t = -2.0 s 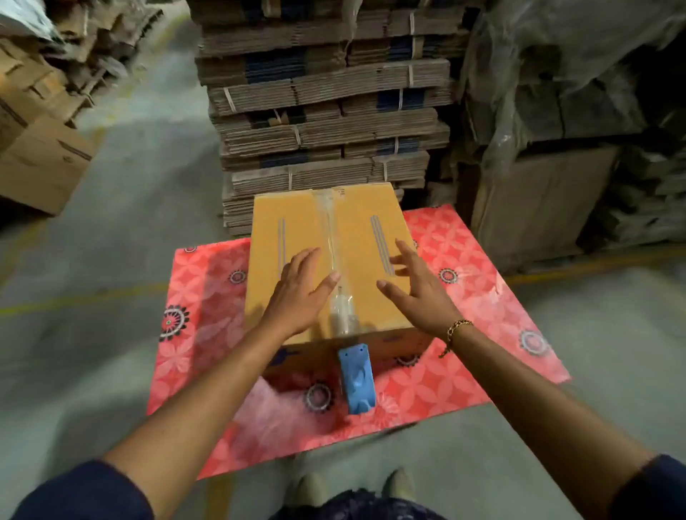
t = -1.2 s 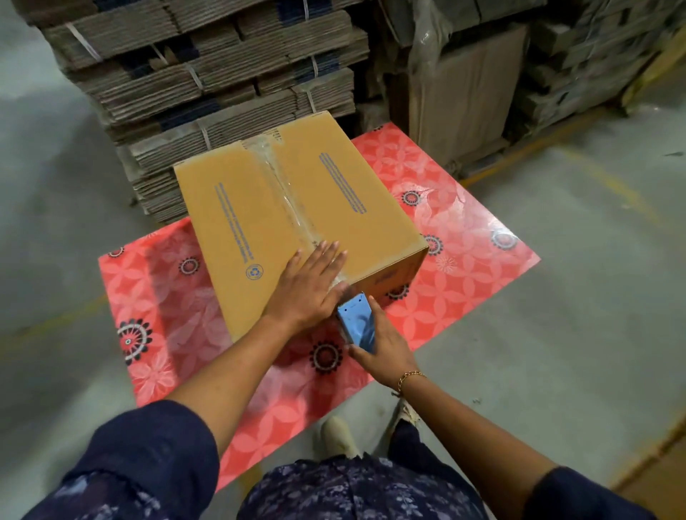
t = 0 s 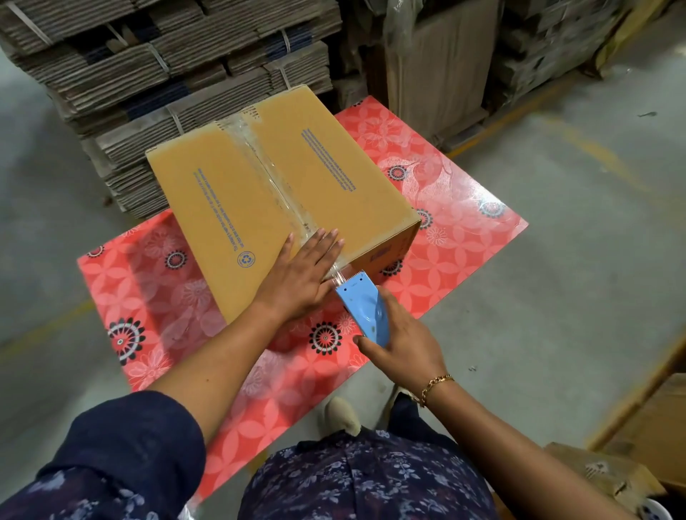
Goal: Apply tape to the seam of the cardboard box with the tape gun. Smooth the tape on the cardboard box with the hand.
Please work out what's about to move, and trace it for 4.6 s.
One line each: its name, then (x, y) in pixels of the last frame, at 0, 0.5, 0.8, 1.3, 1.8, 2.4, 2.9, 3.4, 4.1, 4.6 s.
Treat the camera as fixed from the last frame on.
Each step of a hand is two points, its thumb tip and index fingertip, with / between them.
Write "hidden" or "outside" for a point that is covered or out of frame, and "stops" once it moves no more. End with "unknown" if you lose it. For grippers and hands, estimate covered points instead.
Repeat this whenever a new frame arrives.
blue tape gun with tape roll: (366, 309) (372, 322) (360, 302) (379, 313) (391, 310) (354, 341) (350, 332) (356, 331) stops
left hand: (335, 277)/(338, 239) (339, 275)/(335, 235) (338, 276)/(334, 237) (336, 275)/(334, 237) (334, 275)/(333, 238) (333, 276)/(332, 239) (336, 276)/(333, 237) (336, 276)/(333, 237) (326, 290)/(343, 283) (324, 287)/(334, 282)
right hand: (358, 334)/(381, 284) (361, 345)/(380, 288) (357, 310)/(370, 295) (343, 297)/(362, 291) (358, 307)/(365, 296) (366, 361)/(350, 315) (376, 348)/(341, 329) (349, 281)/(352, 287) (352, 285)/(357, 292) (346, 280)/(351, 287)

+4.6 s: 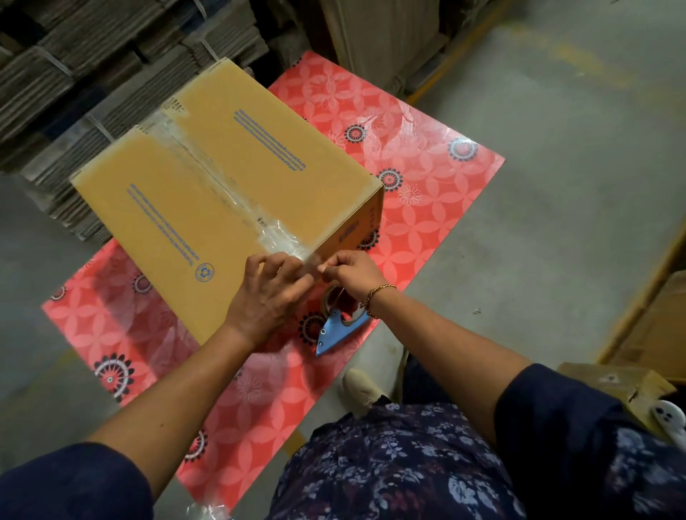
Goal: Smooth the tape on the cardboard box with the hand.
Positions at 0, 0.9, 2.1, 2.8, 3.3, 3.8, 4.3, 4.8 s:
left hand: (296, 283)/(304, 276) (305, 261)/(274, 232) (301, 269)/(244, 249) (301, 259)/(250, 245) (315, 268)/(249, 248) (301, 290)/(248, 250) (302, 264)/(248, 249) (300, 288)/(249, 247)
right hand: (319, 268)/(325, 275) (343, 257)/(344, 239) (320, 253)/(288, 211) (306, 257)/(284, 205) (319, 256)/(282, 208) (303, 261)/(281, 205) (311, 260)/(282, 208) (319, 256)/(279, 209)

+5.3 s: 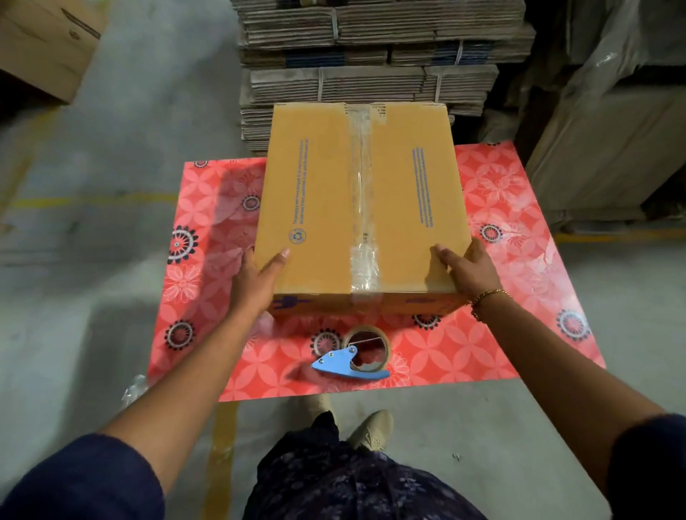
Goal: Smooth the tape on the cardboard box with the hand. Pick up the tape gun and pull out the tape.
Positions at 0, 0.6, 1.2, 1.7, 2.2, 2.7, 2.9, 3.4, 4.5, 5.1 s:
blue tape gun with tape roll: (355, 357) (355, 357) (355, 357) (364, 355) (431, 263) (404, 190) (416, 183) (403, 186) (375, 221) (371, 226)
left hand: (286, 247)/(258, 249) (215, 239)/(195, 240) (342, 330)/(334, 318) (339, 331)/(331, 349) (406, 251)/(465, 288) (393, 199)/(466, 209) (399, 193)/(460, 217) (406, 205)/(418, 203) (357, 227)/(353, 216) (338, 247)/(338, 236)
right hand: (436, 247)/(453, 244) (364, 223)/(390, 213) (391, 338)/(400, 346) (388, 355)/(395, 352) (464, 231)/(453, 204) (476, 286)/(439, 303) (498, 266)/(435, 301) (442, 286)/(436, 309) (392, 295)/(385, 303) (383, 296)/(373, 302)

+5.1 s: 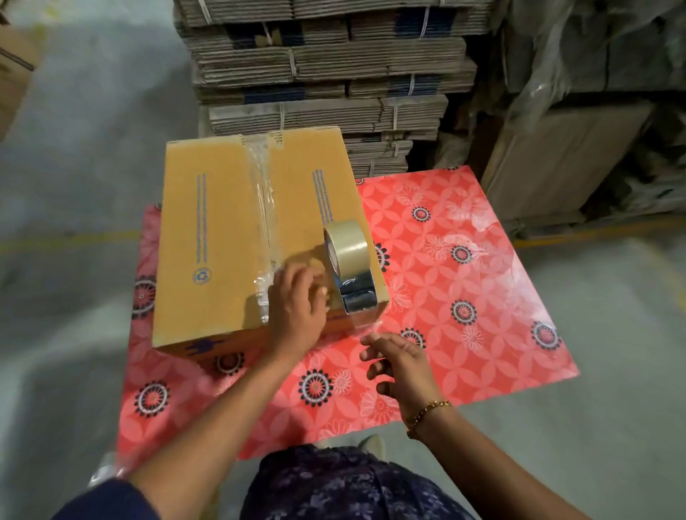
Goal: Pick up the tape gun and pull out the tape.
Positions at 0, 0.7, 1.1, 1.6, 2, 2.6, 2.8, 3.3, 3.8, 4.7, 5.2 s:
left hand: (320, 291)/(319, 279) (354, 332)/(354, 329) (354, 333)/(356, 330) (358, 342)/(355, 320) (361, 334)/(360, 332) (362, 324)/(356, 330) (365, 323)/(356, 327) (367, 317)/(355, 325) (355, 305)/(374, 332) (364, 314)/(375, 335) (363, 321)/(374, 334)
right hand: (371, 338)/(362, 345) (380, 354)/(377, 366) (391, 332)/(385, 315) (385, 326)/(382, 325) (385, 324)/(384, 323) (387, 322)/(383, 324) (384, 321)/(382, 324) (367, 313)/(370, 331) (366, 316)/(373, 328) (373, 316)/(382, 336) (375, 319)/(377, 335)

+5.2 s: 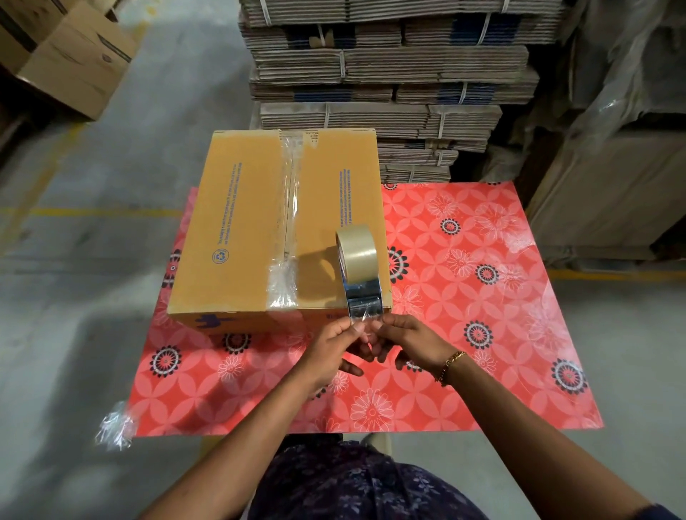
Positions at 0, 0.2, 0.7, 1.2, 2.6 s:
blue tape gun with tape roll: (359, 269) (359, 269) (359, 269) (426, 250) (491, 255)
left hand: (361, 324)/(369, 338) (358, 322)/(357, 342) (336, 275)/(340, 271) (411, 248)/(421, 246) (417, 261)/(412, 260)
right hand: (372, 324)/(372, 340) (376, 319)/(379, 341) (387, 285)/(384, 271) (408, 278)/(433, 258) (480, 264)/(485, 273)

